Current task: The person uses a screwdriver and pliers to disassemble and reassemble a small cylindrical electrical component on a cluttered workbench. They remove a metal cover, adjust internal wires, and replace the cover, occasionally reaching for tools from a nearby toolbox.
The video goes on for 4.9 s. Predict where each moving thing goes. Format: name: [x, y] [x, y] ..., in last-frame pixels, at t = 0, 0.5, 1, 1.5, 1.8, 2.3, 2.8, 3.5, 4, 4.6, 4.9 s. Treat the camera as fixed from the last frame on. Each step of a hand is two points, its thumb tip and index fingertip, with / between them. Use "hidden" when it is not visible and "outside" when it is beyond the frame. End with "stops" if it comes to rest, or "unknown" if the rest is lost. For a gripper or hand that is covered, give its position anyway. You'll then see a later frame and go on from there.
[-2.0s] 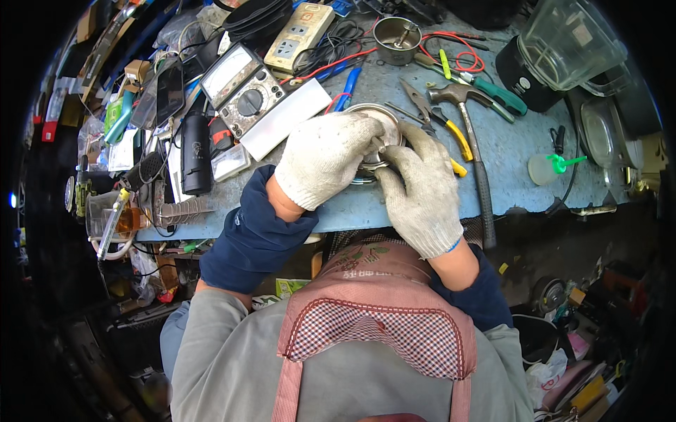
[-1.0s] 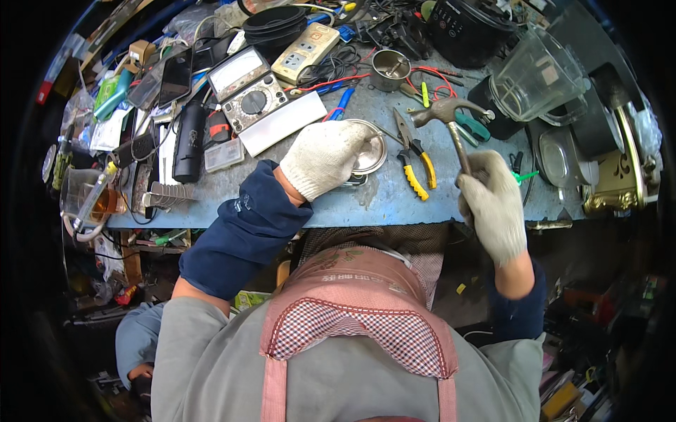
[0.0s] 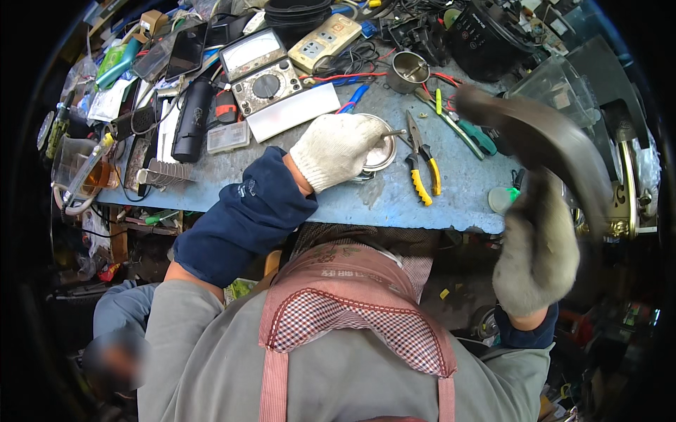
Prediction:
claw hammer with black grip: [537, 179] [538, 161] [521, 158] [512, 157] [539, 150] [545, 132] [504, 136] [461, 136] [470, 188] [478, 189] [478, 189]
round metal heating plate with wires: [371, 145] [371, 143] [371, 144] [369, 144] [369, 140] [368, 140] [368, 142] [367, 140] [363, 139] [363, 133] [372, 135]
thin metal punch rod: [391, 133] [392, 127] [390, 125] [389, 121] [386, 116] [383, 119] [382, 119] [379, 111] [304, 59] [314, 62] [321, 63]
left hand: [381, 148]/[383, 138] [380, 143]/[381, 134] [369, 140]/[378, 132] [368, 136]/[378, 127] [370, 136]/[377, 128] [373, 135]/[376, 130] [370, 135]/[371, 130] [371, 132]/[370, 125] [327, 71]/[330, 73] [335, 81]/[339, 80] [343, 89]/[346, 88]
right hand: [489, 208]/[501, 161] [508, 199]/[536, 147] [501, 194]/[502, 135] [495, 193]/[506, 131] [495, 188]/[511, 134] [510, 182]/[523, 119] [500, 194]/[500, 128] [481, 184]/[464, 124] [466, 194]/[478, 167] [392, 151]/[393, 139] [406, 124]/[398, 123]

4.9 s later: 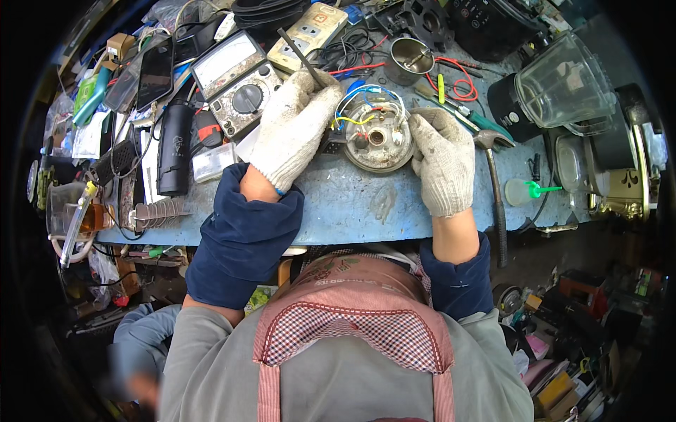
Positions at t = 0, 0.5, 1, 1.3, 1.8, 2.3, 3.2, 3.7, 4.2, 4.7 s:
round metal heating plate with wires: [376, 138] [372, 141] [370, 138] [371, 138] [371, 138] [371, 139] [379, 176] [378, 169] [377, 156] [379, 150]
thin metal punch rod: [306, 63] [304, 61] [308, 63] [310, 62] [311, 62] [310, 62] [345, 122] [353, 125] [354, 130] [354, 140]
left hand: [336, 91]/[340, 87] [335, 93]/[333, 83] [335, 95]/[335, 88] [338, 94]/[337, 88] [339, 95]/[338, 89] [337, 95]/[336, 90] [362, 147]/[364, 139] [373, 150]/[369, 144] [374, 149]/[374, 143] [372, 152]/[371, 139]
right hand: [412, 121]/[403, 120] [407, 126]/[400, 120] [407, 124]/[402, 114] [406, 123]/[405, 114] [407, 125]/[405, 113] [404, 126]/[406, 112] [388, 208]/[408, 183] [387, 204]/[406, 174] [394, 189]/[401, 166] [417, 179]/[426, 159]

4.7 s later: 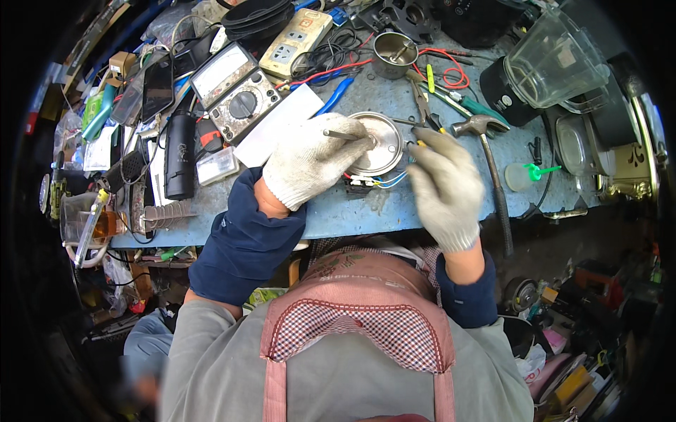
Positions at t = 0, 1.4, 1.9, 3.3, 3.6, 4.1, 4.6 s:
claw hammer with black grip: [493, 172] [457, 177] [443, 145] [475, 149] stops
round metal heating plate with wires: [371, 143] [378, 156] [380, 140] [358, 129] [349, 126] [354, 140] [356, 141]
thin metal punch rod: [344, 135] hidden hidden [308, 85] [298, 81] stops
left hand: [363, 145]/[361, 133] [387, 146]/[380, 132] [380, 136]/[373, 133] [330, 100]/[334, 99] [315, 89]/[323, 89] [325, 92]/[333, 87] [328, 94]/[332, 90]
right hand: [410, 169]/[417, 148] [487, 209]/[435, 160] [511, 181]/[438, 115] [456, 147]/[469, 117] [333, 163]/[375, 77] [372, 139]/[383, 103] [375, 134]/[383, 105]

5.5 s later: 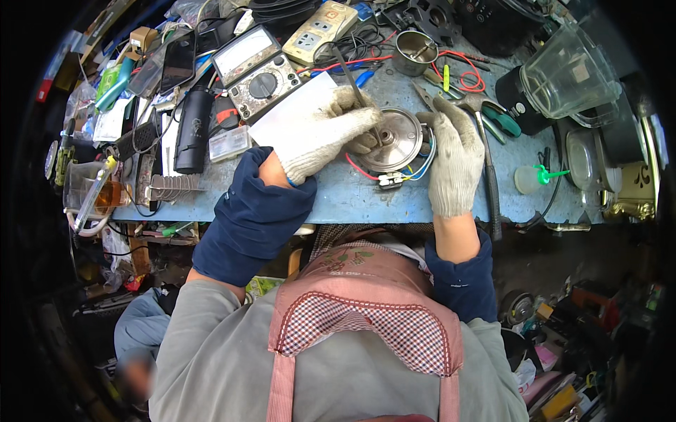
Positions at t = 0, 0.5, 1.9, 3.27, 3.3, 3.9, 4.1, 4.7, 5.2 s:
claw hammer with black grip: [487, 156] [487, 156] [487, 156] [506, 136] [508, 138] [469, 126] [497, 144] [477, 121] [536, 95]
round metal heating plate with wires: [388, 139] [385, 134] [375, 124] [384, 121] [384, 120] [383, 118] [391, 120] stops
thin metal punch rod: [356, 91] [350, 86] [341, 136] hidden hidden [385, 96] [391, 99] [393, 91] [395, 85]
left hand: [372, 111]/[372, 112] [368, 102]/[367, 99] [362, 132]/[364, 120] [381, 126]/[380, 120] [383, 126]/[382, 120] [384, 123]/[389, 110] [384, 121]/[391, 107] [389, 110]/[386, 100] [391, 112]/[388, 105]
right hand: [430, 121]/[431, 100] [405, 130]/[411, 98] [393, 148]/[400, 104] [490, 151]/[494, 120] [494, 158]/[498, 114] [507, 160]/[471, 103] [506, 167]/[471, 110] [503, 149]/[466, 95] [499, 134]/[488, 46]

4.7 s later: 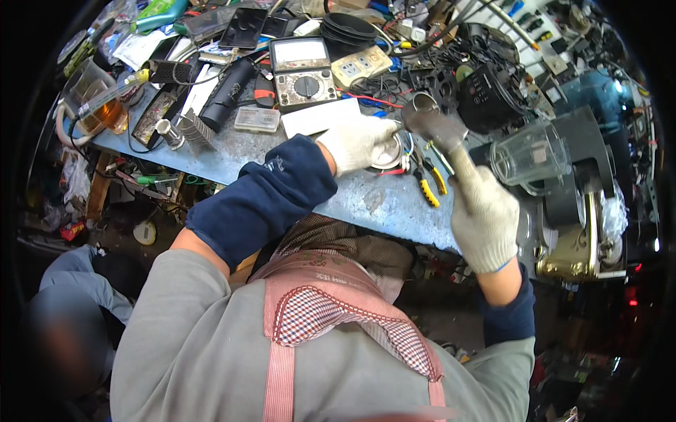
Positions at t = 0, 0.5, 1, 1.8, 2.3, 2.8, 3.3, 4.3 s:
claw hammer with black grip: [461, 164] [504, 150] [499, 135] [462, 210] stops
round metal heating plate with wires: [386, 150] [385, 150] [385, 146] [375, 146] [406, 138] [428, 142] [420, 146] [382, 161]
thin metal punch rod: [396, 132] [400, 128] [393, 125] [372, 95] [367, 82] [391, 128] [376, 94] [395, 122]
left hand: [388, 144]/[389, 137] [389, 146]/[388, 141] [389, 141]/[384, 133] [364, 122]/[361, 114] [369, 104]/[372, 103] [372, 146]/[370, 139] [369, 120]/[362, 124] [380, 131]/[377, 137]
right hand: [470, 188]/[457, 147] [474, 173]/[487, 121] [486, 157]/[501, 108] [401, 180]/[397, 157] [430, 151]/[428, 142] [446, 158]/[445, 153] [443, 164]/[443, 153] [422, 162]/[431, 146]

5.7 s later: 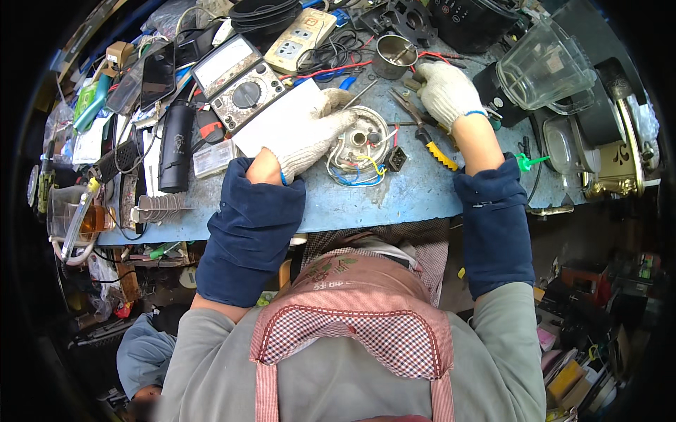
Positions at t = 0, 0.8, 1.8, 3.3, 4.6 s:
small yellow-green screwdriver: hidden [429, 152] [412, 131] [420, 160] [415, 140]
right hand: [421, 83]/[418, 75] [395, 147]/[391, 137] [382, 141]/[375, 138] [382, 155]/[379, 148] [372, 140]/[364, 139]

